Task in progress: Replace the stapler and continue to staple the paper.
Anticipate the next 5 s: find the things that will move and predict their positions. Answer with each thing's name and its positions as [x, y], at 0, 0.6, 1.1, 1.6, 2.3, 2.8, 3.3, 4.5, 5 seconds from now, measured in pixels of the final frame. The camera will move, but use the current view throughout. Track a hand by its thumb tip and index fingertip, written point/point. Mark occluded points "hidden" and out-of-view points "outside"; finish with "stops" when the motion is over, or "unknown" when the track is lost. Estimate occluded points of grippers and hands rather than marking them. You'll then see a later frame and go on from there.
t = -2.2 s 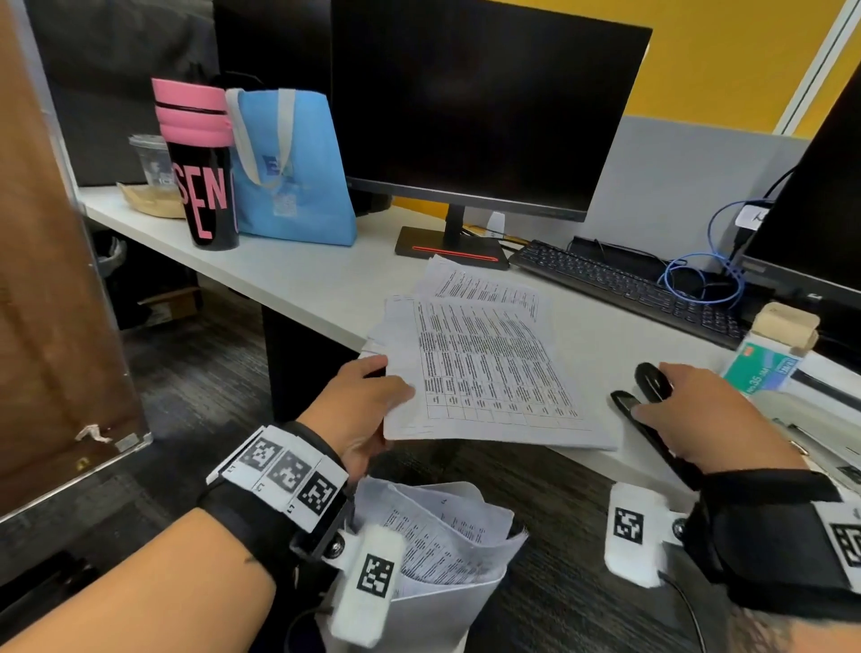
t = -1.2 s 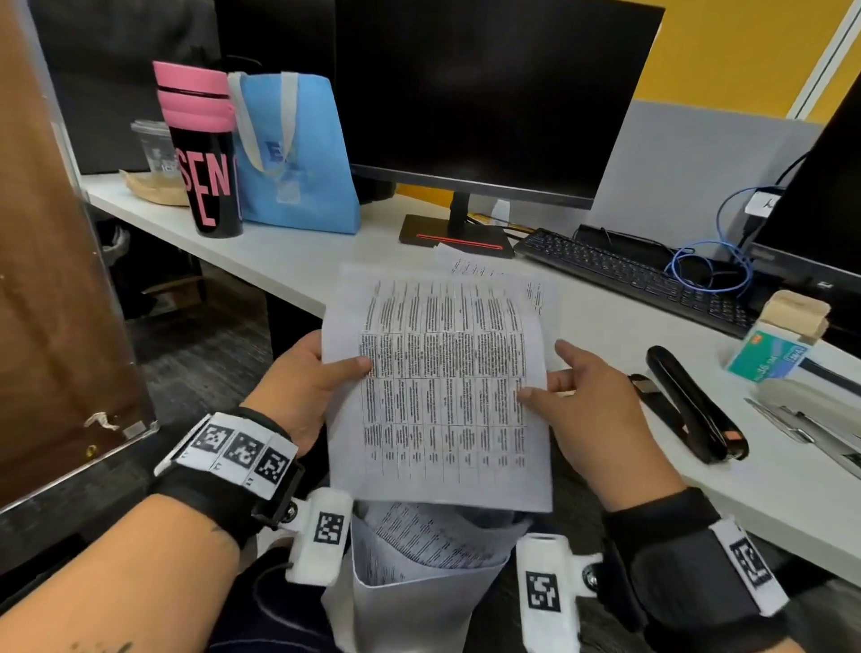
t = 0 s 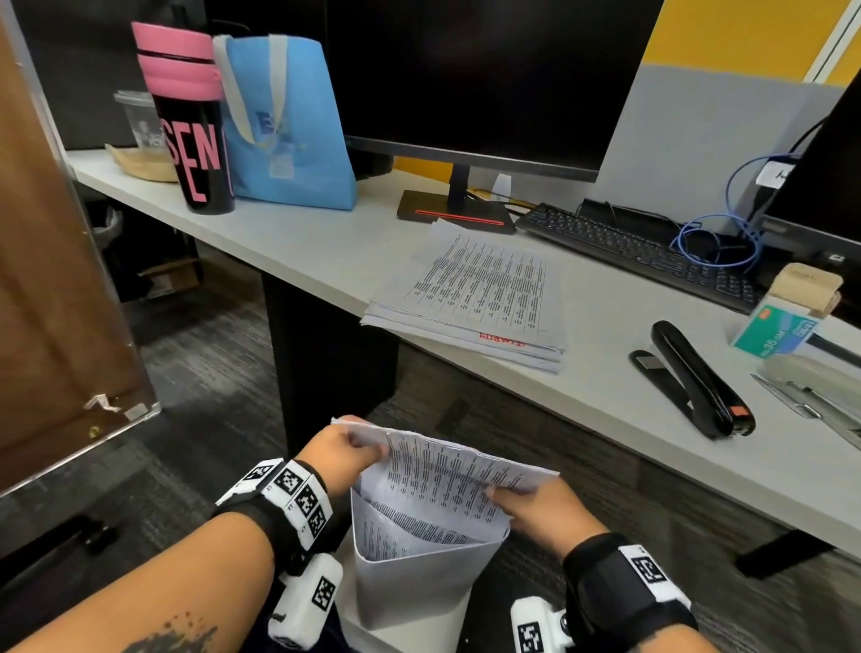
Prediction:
black stapler: [694, 381] [694, 381] [694, 381] [694, 381] [694, 381] [674, 354] [596, 378] [491, 453] [499, 425]
printed paper sheets: [474, 287] [474, 287] [474, 287] [474, 287] [487, 289] [510, 322] [496, 299] [509, 313] [510, 308]
left hand: [384, 449]/[381, 445] [386, 436]/[389, 424] [418, 370]/[425, 373] [436, 383]/[436, 319] [384, 299]/[407, 319] [428, 361]/[424, 380] [441, 328]/[463, 344] [498, 362]/[488, 394] [477, 336]/[486, 374]
right hand: [484, 495]/[478, 479] [503, 458]/[495, 451] [472, 389]/[459, 378] [511, 335]/[528, 294] [589, 328]/[566, 328] [657, 374]/[691, 382] [588, 300]/[524, 378] [479, 383]/[446, 415] [489, 363]/[453, 396]

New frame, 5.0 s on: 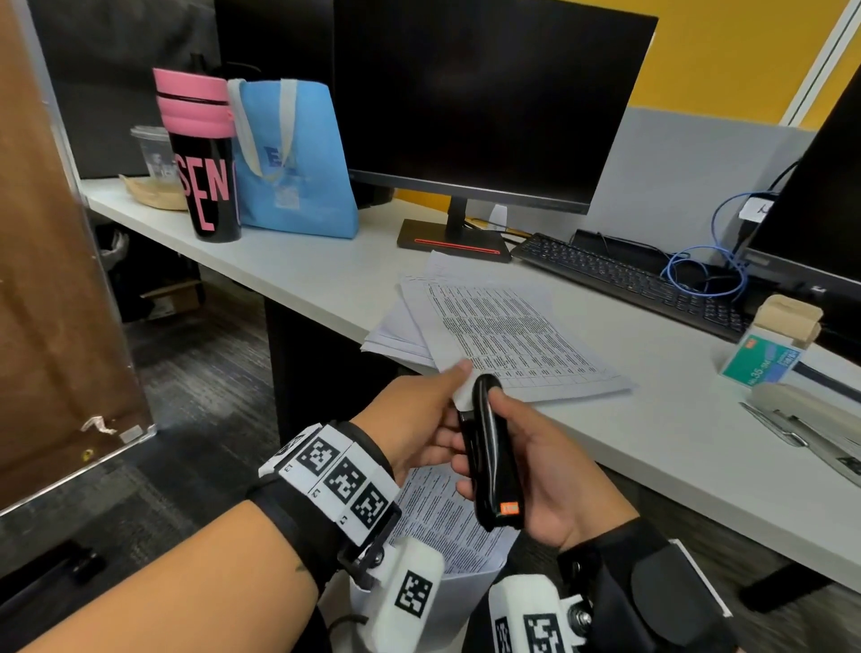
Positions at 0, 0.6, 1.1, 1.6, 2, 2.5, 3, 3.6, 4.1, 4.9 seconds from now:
black stapler: [492, 452] [505, 485] [496, 491] [497, 469] [485, 463] [486, 477] [518, 465] [499, 497] [512, 471] [489, 463]
left hand: [473, 364]/[482, 401] [452, 355]/[455, 369] [451, 350]/[453, 364] [443, 375]/[439, 393] [460, 381]/[449, 402] [483, 389]/[479, 417] [431, 404]/[471, 368] [456, 355]/[459, 369] [443, 347]/[429, 332] [457, 377]/[457, 402]
right hand: [484, 390]/[450, 422] [482, 426]/[449, 464] [474, 429]/[441, 466] [488, 409]/[451, 446] [480, 402]/[446, 443] [467, 410]/[443, 445] [496, 412]/[468, 447] [472, 453]/[443, 483] [495, 420]/[457, 446] [480, 408]/[447, 444]

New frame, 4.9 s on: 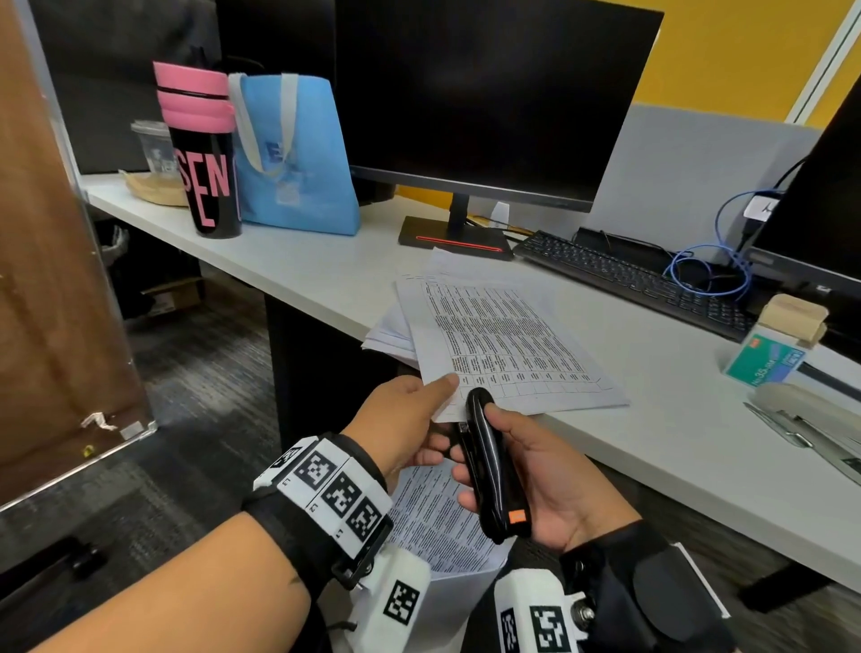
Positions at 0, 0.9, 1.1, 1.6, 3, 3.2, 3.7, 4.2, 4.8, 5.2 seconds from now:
black stapler: [494, 464] [513, 468] [505, 481] [498, 486] [491, 474] [513, 449] [499, 488] [493, 490] [656, 386] [659, 396]
printed paper sheets: [498, 343] [504, 340] [503, 337] [498, 339] [503, 345] [502, 342] [500, 337] [505, 338] [479, 347] [497, 367]
left hand: [459, 375]/[459, 401] [428, 407]/[470, 375] [465, 369]/[465, 378] [453, 343]/[446, 362] [482, 395]/[485, 407] [433, 372]/[435, 380] [460, 354]/[454, 374] [457, 341]/[457, 356] [415, 368]/[372, 325] [432, 397]/[449, 380]
right hand: [483, 407]/[449, 443] [498, 420]/[464, 453] [484, 434]/[454, 459] [476, 438]/[450, 462] [473, 416]/[448, 445] [506, 396]/[467, 430] [482, 444]/[448, 468] [474, 440]/[443, 469] [627, 362]/[630, 358] [650, 365]/[683, 343]

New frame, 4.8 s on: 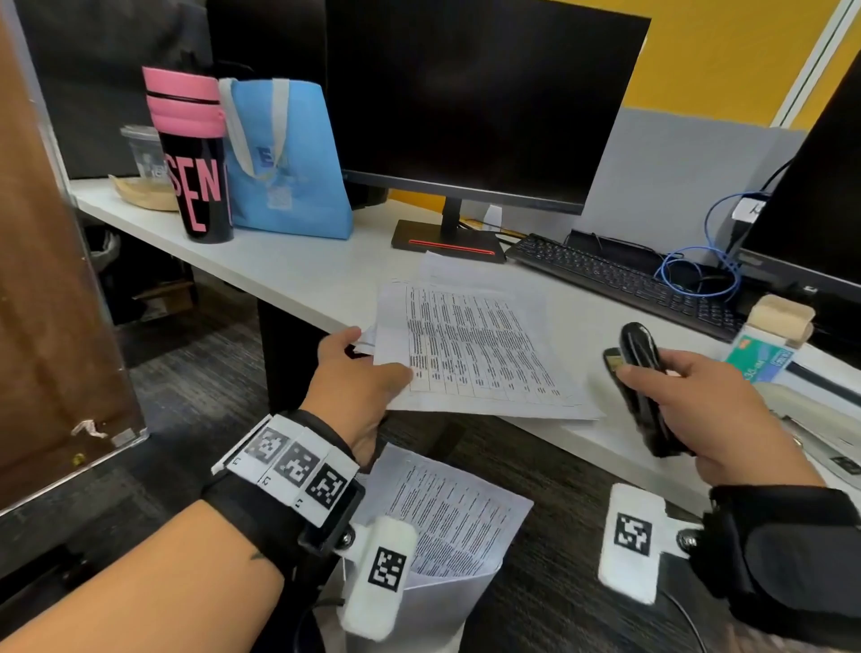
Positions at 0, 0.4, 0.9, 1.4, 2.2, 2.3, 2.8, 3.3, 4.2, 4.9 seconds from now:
black stapler: [646, 388] [649, 397] [668, 402] stops
printed paper sheets: [471, 350] [489, 370] [487, 373] [455, 353] [438, 466] [436, 480] [443, 488] [443, 490] [447, 504] [443, 505]
left hand: [407, 372]/[364, 329] [424, 401]/[441, 384] [431, 389]/[442, 360] [364, 357]/[360, 329] [365, 429]/[368, 413] [368, 442]/[370, 429] [370, 446]/[378, 436] [374, 434]/[370, 439] [396, 451]/[406, 447] [390, 450]/[398, 440]
right hand: [617, 363]/[620, 359] [640, 366]/[673, 344] [542, 357]/[587, 336] [513, 399]/[517, 366] [487, 481]/[483, 469] [489, 490]/[486, 476] [497, 517]/[493, 520] [507, 477]/[507, 462] [539, 503]/[528, 509] [529, 510]/[520, 518]

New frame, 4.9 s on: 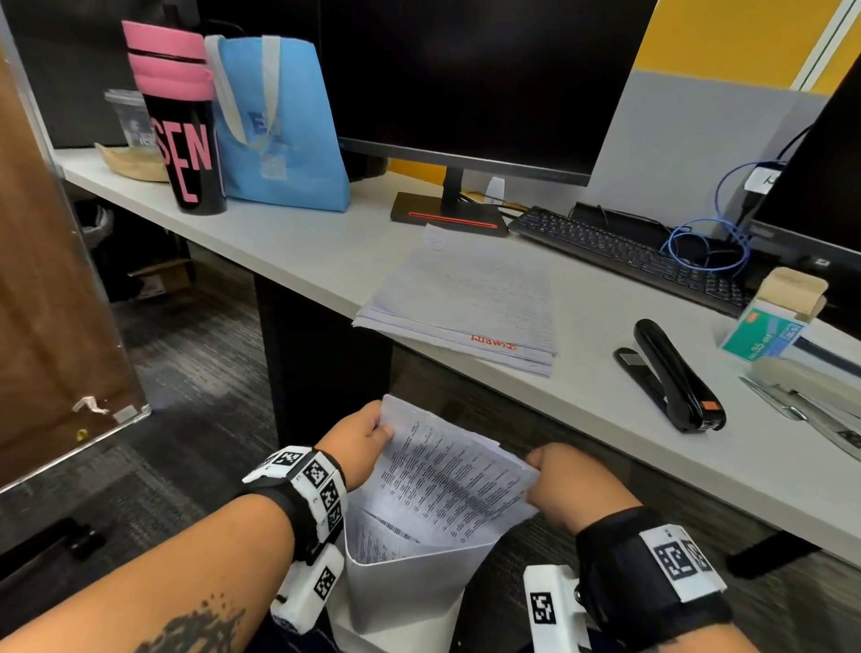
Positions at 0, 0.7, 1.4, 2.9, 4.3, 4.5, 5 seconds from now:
black stapler: [671, 377] [671, 377] [671, 377] [671, 377] [493, 450] [491, 456] [492, 463]
printed paper sheets: [444, 478] [430, 481] [424, 490] [424, 497] stops
faintly handwritten paper sheets: [465, 291] [465, 291] [465, 291] [468, 330] [471, 319] stops
left hand: [390, 424]/[398, 415] [368, 425]/[372, 420] [367, 427]/[365, 415] [373, 289]/[402, 341] [459, 391]/[474, 387] [464, 369]/[476, 401] [477, 379]/[479, 405]
right hand: [530, 484]/[520, 492] [508, 469]/[494, 487] [480, 468]/[471, 424] [575, 328]/[582, 368] [474, 385]/[444, 429] [464, 394]/[441, 435] [461, 399]/[442, 425]

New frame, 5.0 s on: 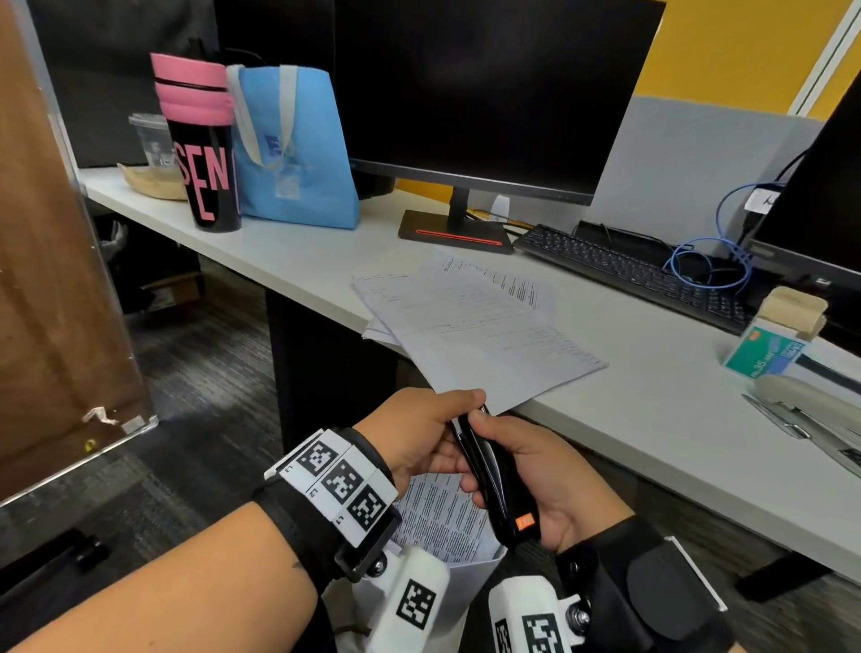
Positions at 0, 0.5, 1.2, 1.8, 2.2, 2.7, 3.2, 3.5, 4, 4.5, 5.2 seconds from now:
black stapler: [498, 477] [522, 466] [503, 501] [508, 482] [497, 465] [481, 462] [481, 472] [501, 472] [490, 499] [492, 493] [492, 461]
left hand: [484, 394]/[485, 420] [422, 390]/[436, 369] [443, 350]/[447, 354] [407, 334]/[389, 337] [445, 389]/[430, 406] [461, 369]/[459, 417] [465, 378]/[470, 408] [408, 400]/[443, 357] [440, 342]/[442, 352] [435, 342]/[442, 344] [442, 396]/[444, 402]
right hand: [468, 414]/[449, 439] [503, 403]/[477, 450] [476, 445]/[451, 487] [486, 421]/[457, 466] [480, 402]/[448, 446] [458, 403]/[438, 449] [461, 405]/[435, 441] [485, 412]/[455, 456] [469, 445]/[444, 482] [471, 438]/[444, 472] [477, 399]/[444, 441]

